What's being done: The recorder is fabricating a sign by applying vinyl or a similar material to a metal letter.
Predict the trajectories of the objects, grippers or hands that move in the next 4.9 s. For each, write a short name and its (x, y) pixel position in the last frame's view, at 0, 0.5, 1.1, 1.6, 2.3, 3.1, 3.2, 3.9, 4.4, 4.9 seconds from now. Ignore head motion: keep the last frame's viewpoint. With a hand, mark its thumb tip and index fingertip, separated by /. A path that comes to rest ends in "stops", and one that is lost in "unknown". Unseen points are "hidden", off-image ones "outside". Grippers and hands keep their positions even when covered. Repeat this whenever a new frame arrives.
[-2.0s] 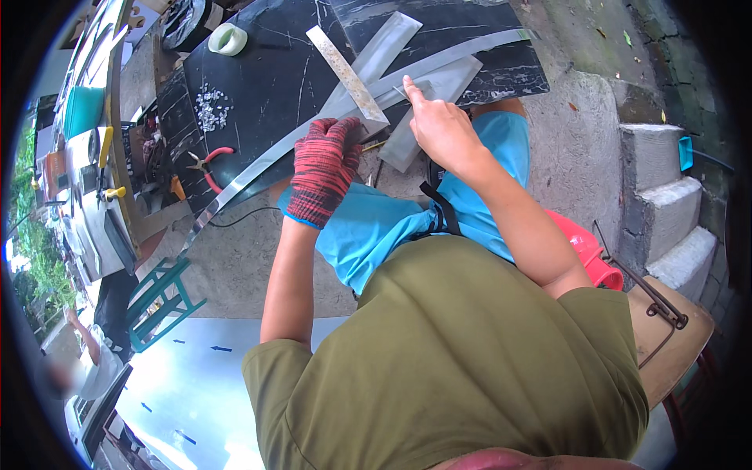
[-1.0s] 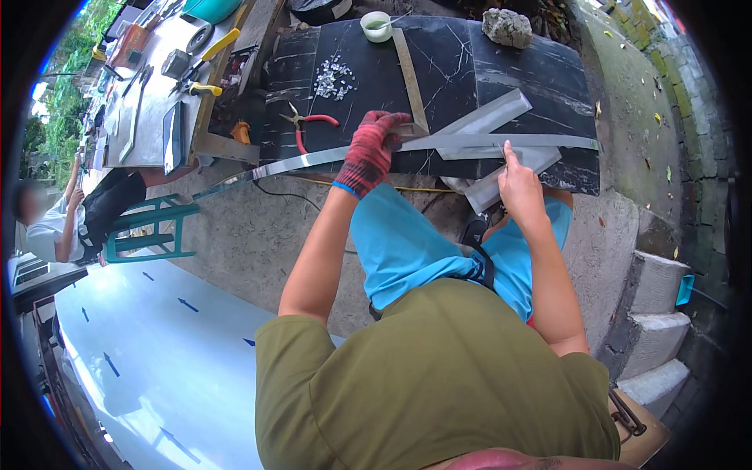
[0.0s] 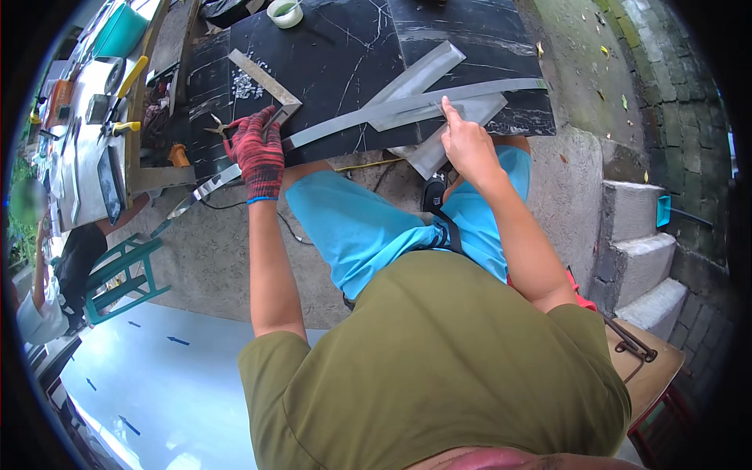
orange and black scriber: hidden (448, 117) (380, 60) (399, 71) stops
yellow-handled tin snips: (121, 103) (121, 103) (121, 103) (121, 103) (127, 102) (462, 151) (464, 171) (460, 166) (457, 172) (466, 191)
long metal strip: (382, 110) (391, 106) (335, 127) (326, 132) (325, 132) (400, 103) (403, 102) (416, 95) (436, 103) (445, 127)
left hand: (274, 126)/(270, 109) (385, 121)/(383, 98) (396, 115)/(392, 102) (405, 112)/(394, 89) (400, 109)/(400, 101) (387, 114)/(388, 97) (387, 113)/(388, 94) (402, 106)/(392, 91) (428, 112)/(428, 103) (435, 138)/(432, 134)
right hand: (448, 132)/(446, 99) (451, 130)/(449, 99) (397, 65)/(389, 52) (200, 118)/(191, 100) (149, 112)/(136, 74) (462, 206)/(456, 172) (461, 220)/(458, 193) (457, 208)/(454, 188) (456, 217)/(452, 195) (471, 243)/(463, 210)

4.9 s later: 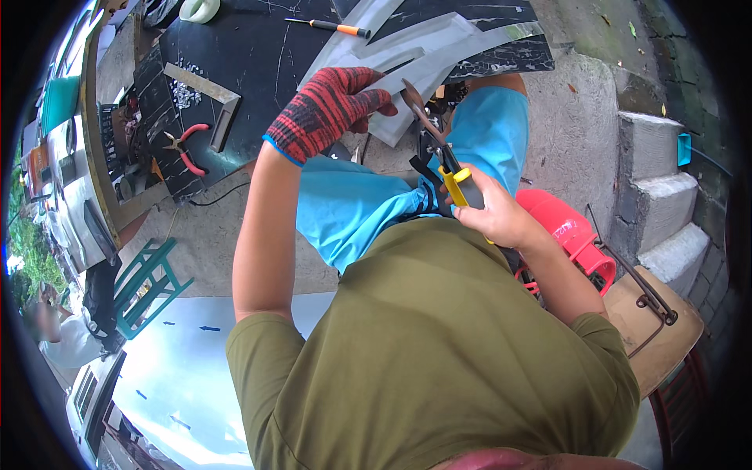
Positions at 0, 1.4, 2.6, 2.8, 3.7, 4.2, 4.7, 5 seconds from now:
yellow-handled tin snips: (444, 150) (447, 177) stops
long metal strip: (402, 80) (420, 96) stops
left hand: (389, 97)/(390, 90) (394, 121)/(401, 112) (391, 121)/(397, 120) (390, 121)/(396, 120) (395, 115)/(399, 111) (396, 117)/(399, 113) (397, 117)/(400, 116) (399, 116)/(399, 120)
right hand: (457, 210)/(446, 170) (460, 232)/(446, 195) stops

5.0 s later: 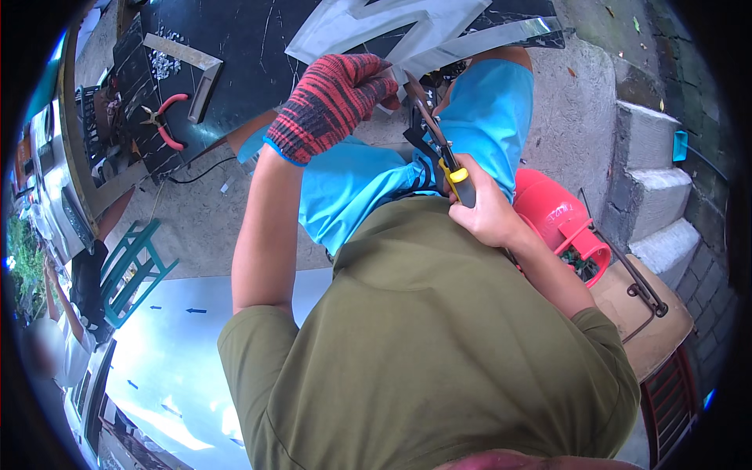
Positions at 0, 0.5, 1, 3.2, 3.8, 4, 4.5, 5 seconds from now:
yellow-handled tin snips: (443, 148) (442, 147) (443, 151) (443, 151) (440, 151) (440, 150) (436, 148) (428, 146)
left hand: (397, 81)/(397, 86) (395, 80)/(395, 86) (393, 83)/(393, 76) (390, 85)/(393, 83) (387, 93)/(388, 81) (388, 96)/(389, 84) (384, 93)/(385, 83) (374, 95)/(380, 75)
right hand: (454, 205)/(444, 166) (453, 201)/(445, 165) (459, 212)/(439, 164) (449, 203)/(436, 173) (448, 206)/(430, 171) (448, 207)/(431, 175) (443, 202)/(432, 176) (433, 209)/(418, 179)

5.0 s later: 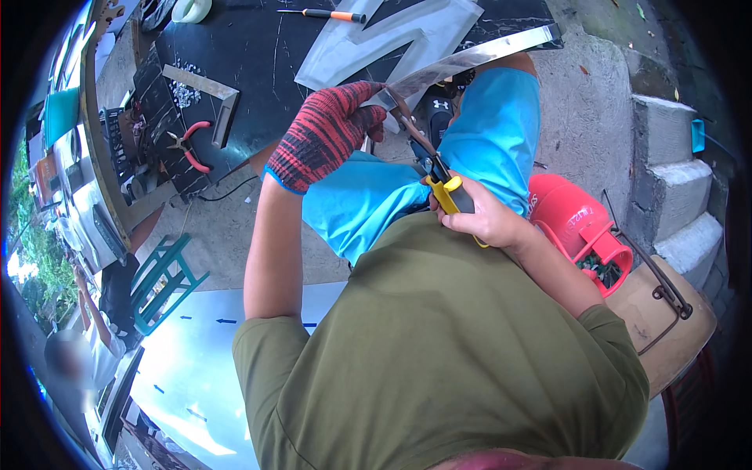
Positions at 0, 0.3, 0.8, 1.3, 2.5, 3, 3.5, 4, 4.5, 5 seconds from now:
yellow-handled tin snips: (434, 161) (432, 161) (425, 160) (424, 160) outside stops
long metal strip: (423, 78) (424, 76) (447, 66) (442, 60) (435, 61) (424, 72) (313, 57) (367, 46) (350, 41) (337, 51)
shorter metal strip: hidden hidden hidden hidden (294, 167) (257, 215) (198, 271) (210, 320) (186, 308) (191, 315)
left hand: (380, 116)/(386, 96) (379, 116)/(386, 95) (370, 110)/(434, 83) (368, 103)/(432, 72) (360, 121)/(410, 87) (295, 181)/(336, 141) (183, 279)/(149, 254) (227, 353)/(216, 341) (244, 342)/(231, 326) (267, 311)/(254, 293)
right hand: (445, 221)/(430, 192) (442, 217)/(431, 187) (438, 217)/(430, 186) (439, 213)/(437, 195) outside (496, 48)/(471, 48) (309, 64)/(297, 72) (218, 159)/(217, 169) (208, 168)/(209, 180) (218, 170)/(229, 177)

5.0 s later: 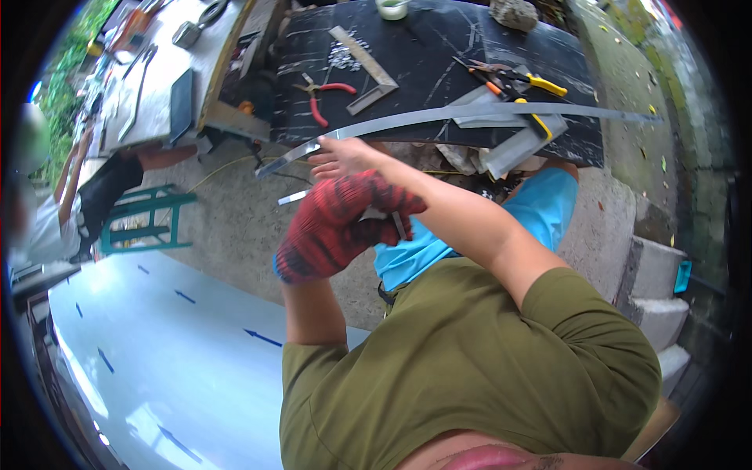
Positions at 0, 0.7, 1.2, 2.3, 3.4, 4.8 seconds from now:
long metal strip: (452, 112) (436, 102) (435, 99) (437, 93) stops
shorter metal strip: (296, 196) (298, 201) (299, 198) (487, 135) (471, 113) (474, 108)
left hand: (400, 234)/(416, 203) (437, 215)/(469, 201) (426, 227)/(451, 204) (354, 155)/(336, 156) (338, 128)/(327, 119) (362, 103)/(367, 112)
right hand: (319, 135)/(315, 150) (334, 116)/(315, 128) (324, 117)/(308, 139) (517, 129)/(499, 145) (620, 125)/(620, 129) (619, 127)/(616, 126)

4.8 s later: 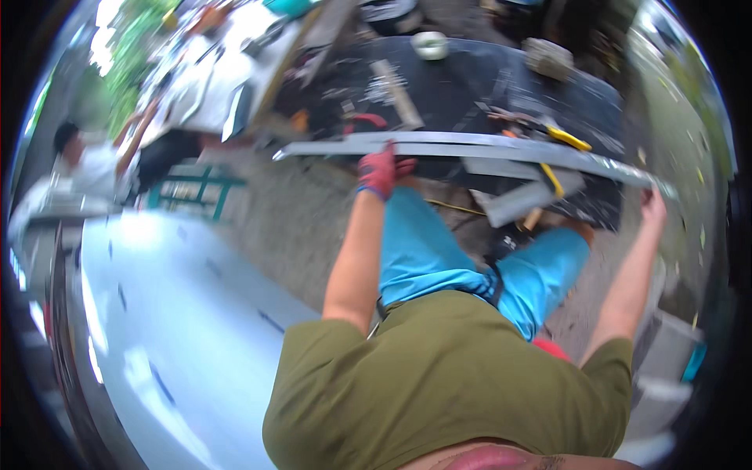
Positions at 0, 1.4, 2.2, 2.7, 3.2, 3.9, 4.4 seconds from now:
left hand: (388, 139)/(394, 147) (365, 154)/(372, 151) (376, 155)/(377, 151) (385, 140)/(400, 145) stops
right hand: (652, 182)/(650, 180) (640, 172)/(640, 174) (649, 175)/(649, 180) (674, 175)/(669, 176) (685, 169)/(682, 170) (687, 173)/(683, 174) (691, 172)/(687, 173)

